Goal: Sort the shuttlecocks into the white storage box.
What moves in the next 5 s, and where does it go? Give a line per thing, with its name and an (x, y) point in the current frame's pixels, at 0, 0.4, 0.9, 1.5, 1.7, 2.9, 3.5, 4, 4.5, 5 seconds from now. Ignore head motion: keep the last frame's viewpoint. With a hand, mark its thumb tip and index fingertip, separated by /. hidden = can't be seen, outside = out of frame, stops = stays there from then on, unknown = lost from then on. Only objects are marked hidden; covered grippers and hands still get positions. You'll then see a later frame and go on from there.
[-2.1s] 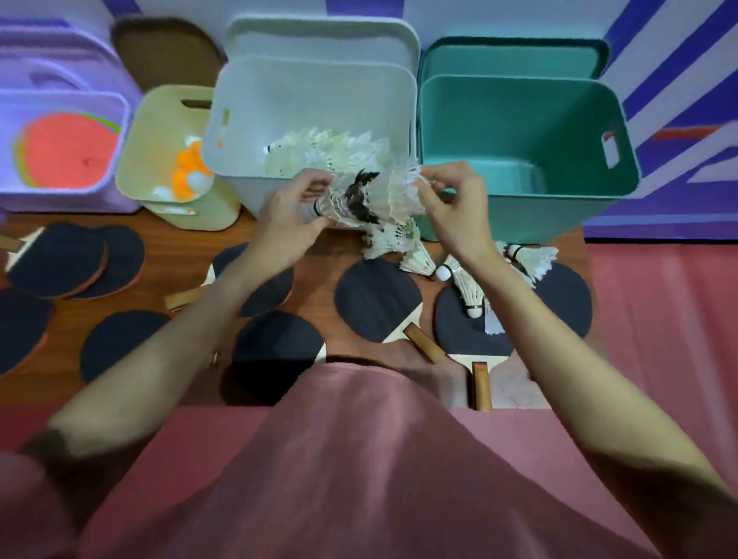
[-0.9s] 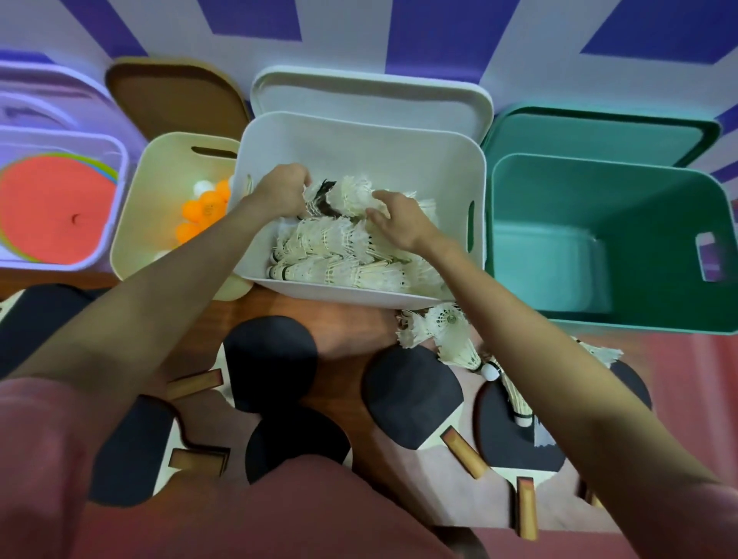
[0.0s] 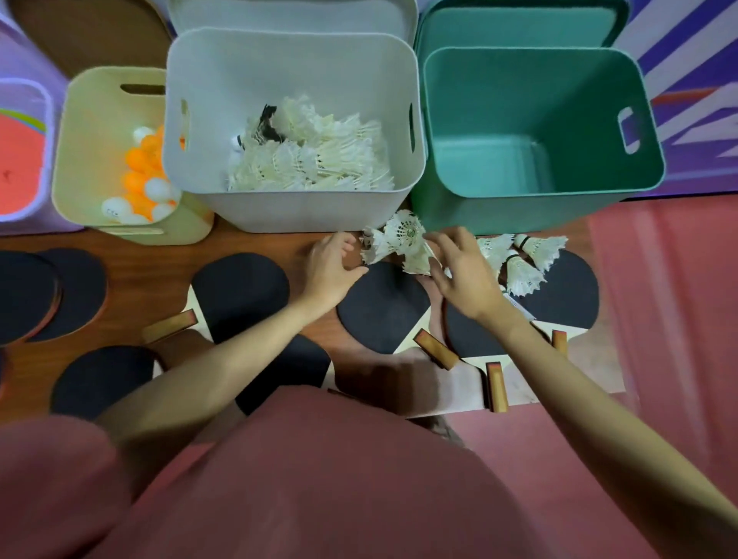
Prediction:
stack of white feather shuttlecocks: (375, 246) (379, 241) (338, 251) (355, 257) (354, 256) (386, 255) (372, 246) (358, 222) (369, 91) (358, 71)
white feather shuttlecock with black band: (460, 261) (460, 261) (460, 261) (460, 261) (460, 261) (452, 265) (442, 256) (414, 189) hidden hidden
left hand: (368, 268)/(354, 245) (379, 255)/(371, 250) (341, 273)/(339, 264) (356, 283)/(336, 236) (353, 283)/(334, 237) (380, 283)/(370, 243) (365, 280)/(350, 235) (350, 257)/(336, 207) (363, 126)/(340, 66) (339, 107)/(335, 57)
right hand: (435, 259)/(429, 237) (411, 242)/(417, 233) (421, 235)/(411, 228) (381, 263)/(382, 249) (424, 270)/(418, 240) (449, 260)/(448, 240) (459, 253)/(456, 241) (443, 200)/(440, 197) (428, 80)/(416, 82) (401, 80)/(393, 47)

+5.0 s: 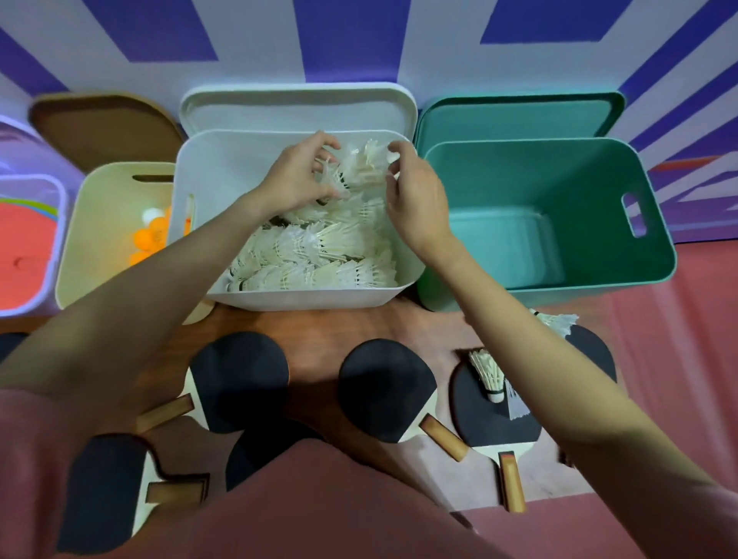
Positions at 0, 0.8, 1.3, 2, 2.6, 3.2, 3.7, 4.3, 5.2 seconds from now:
stack of white feather shuttlecocks: (360, 168) (363, 216) stops
stack of white shuttlecocks: (488, 375) (488, 375) (488, 375) (490, 371) (514, 390) (510, 382) (499, 372) (511, 368) (508, 362)
white plastic shuttlecock: (515, 401) (515, 401) (515, 401) (535, 409) (531, 390) hidden hidden hidden hidden
white feather shuttlecock with black band: (533, 353) (533, 353) (533, 353) (533, 353) (533, 353) (534, 355) (558, 375) hidden hidden
white feather shuttlecock with black band: (557, 324) (557, 324) (557, 324) (557, 324) (557, 324) (557, 324) (557, 324) (554, 324) (533, 347)
left hand: (342, 198)/(337, 153) (338, 227)/(343, 202) (463, 366)/(465, 345) (503, 378)/(461, 347) (517, 411)/(509, 374) (509, 408)/(494, 366) (496, 395)/(490, 358) (501, 399)/(494, 361) (483, 391)/(477, 357)
right hand: (401, 179)/(394, 148) (431, 260)/(420, 229) (562, 375)/(556, 351) (557, 401)/(553, 401) (553, 386)/(548, 392) (556, 362)/(550, 357) (586, 370)/(585, 388) (564, 337)/(565, 341) (549, 379)/(539, 377)

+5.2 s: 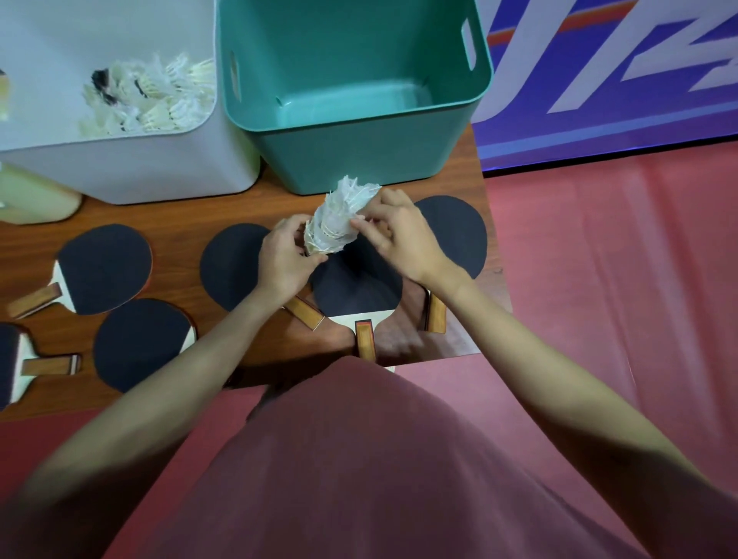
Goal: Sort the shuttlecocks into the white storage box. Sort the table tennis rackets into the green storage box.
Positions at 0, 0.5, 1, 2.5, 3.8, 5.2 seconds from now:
stack of white shuttlecocks: (337, 218) (296, 224) (236, 221) (119, 77) (129, 77) (129, 77)
white feather shuttlecock with black band: (357, 202) (355, 203) (307, 189) hidden hidden hidden
black table tennis racket: (234, 265) (234, 265) (234, 265) (234, 265) (248, 272) (214, 244)
black table tennis racket: (452, 235) (452, 235) (452, 235) (452, 235) (443, 241) (392, 158)
left hand: (326, 256)/(317, 221) (288, 264)/(274, 230) (222, 262)/(209, 227) (73, 100)/(58, 59) (298, 308)/(290, 323) (229, 315)/(209, 319)
right hand: (355, 219)/(357, 224) (359, 224)/(350, 208) (322, 200)/(319, 199) (138, 64)/(142, 46) (423, 318)/(439, 308) (399, 265)/(422, 283)

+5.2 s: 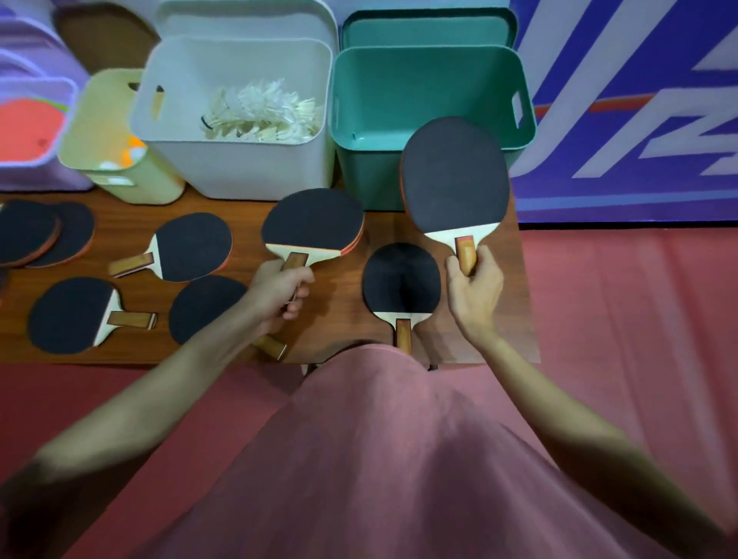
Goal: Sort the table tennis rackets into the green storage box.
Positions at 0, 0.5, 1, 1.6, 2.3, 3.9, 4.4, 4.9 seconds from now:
black table tennis racket: (312, 225) (352, 77) (419, 108) (418, 152) (411, 171) hidden hidden hidden
black table tennis racket: (454, 181) (486, 37) (476, 46) (439, 85) (411, 138) (404, 143) stops
black table tennis racket: (401, 282) (401, 282) (401, 282) (401, 282) (401, 282) (402, 279) (399, 277) (396, 256)
left hand: (313, 281)/(302, 279) (334, 139)/(319, 131) (396, 134)/(386, 121) (394, 170)/(383, 161) (365, 122)/(368, 126) (269, 324)/(236, 343) unknown
right hand: (453, 260)/(472, 273) (474, 148)/(493, 159) (488, 114)/(500, 121) (462, 117)/(473, 126) (428, 166)/(435, 169) (388, 327)/(413, 313) (380, 315)/(416, 313) (383, 297)/(415, 294)

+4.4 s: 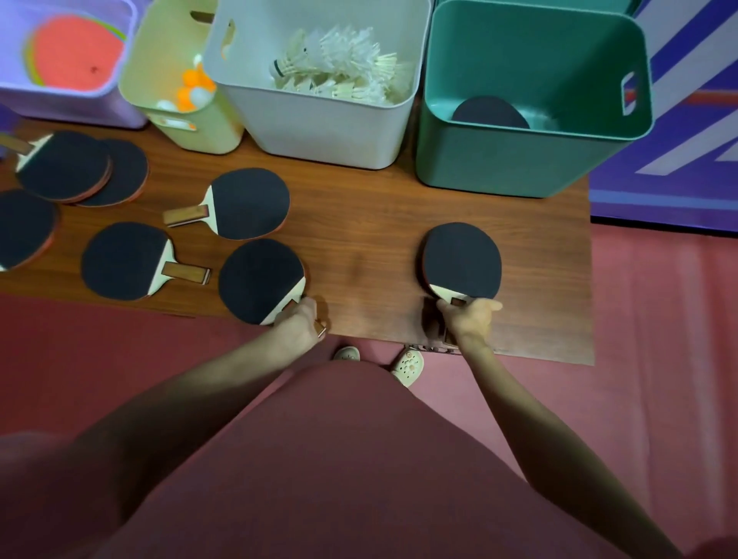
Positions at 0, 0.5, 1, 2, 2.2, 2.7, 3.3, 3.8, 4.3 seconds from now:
black table tennis racket: (461, 263) (470, 243) (530, 175) (606, 49) (576, 69) (516, 96) (501, 114) (493, 118) (493, 118)
black table tennis racket: (266, 269) (266, 259) (386, 171) (519, 96) (505, 108) (489, 144) hidden hidden hidden
right hand: (441, 301)/(477, 302) (456, 284)/(488, 286) (495, 239)/(540, 240) (608, 95)/(643, 80) (595, 99)/(629, 81) (542, 114)/(563, 96) (528, 123)/(542, 99) (392, 184)/(387, 154) (244, 231)/(240, 209)

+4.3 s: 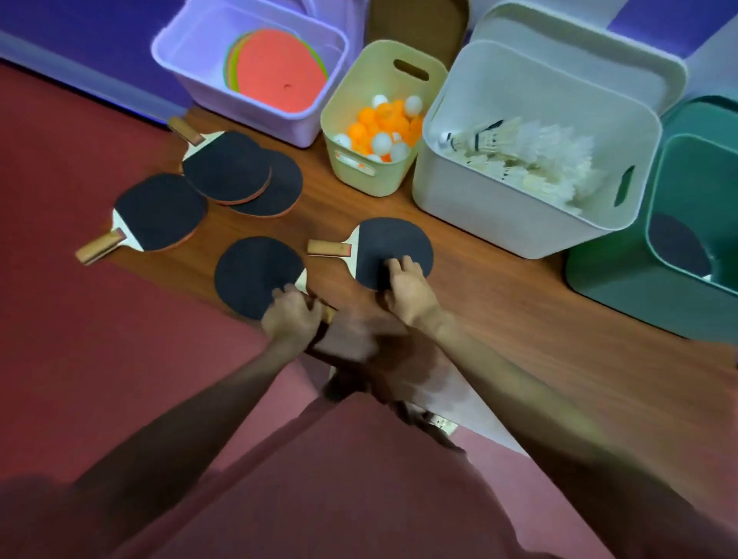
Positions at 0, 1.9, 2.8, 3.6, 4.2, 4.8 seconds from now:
black table tennis racket: (390, 252) (471, 286) outside outside (674, 240) (680, 241)
black table tennis racket: (259, 277) (329, 238) (721, 167) (690, 242) (657, 274) hidden
left hand: (316, 298)/(293, 297) (351, 287)/(335, 284) (665, 237)/(654, 228) (683, 258)/(683, 252) (670, 256)/(658, 261) (658, 197)/(663, 185)
right hand: (392, 290)/(390, 264) (478, 346)/(488, 357) outside outside (722, 285)/outside (719, 263)/(723, 248)

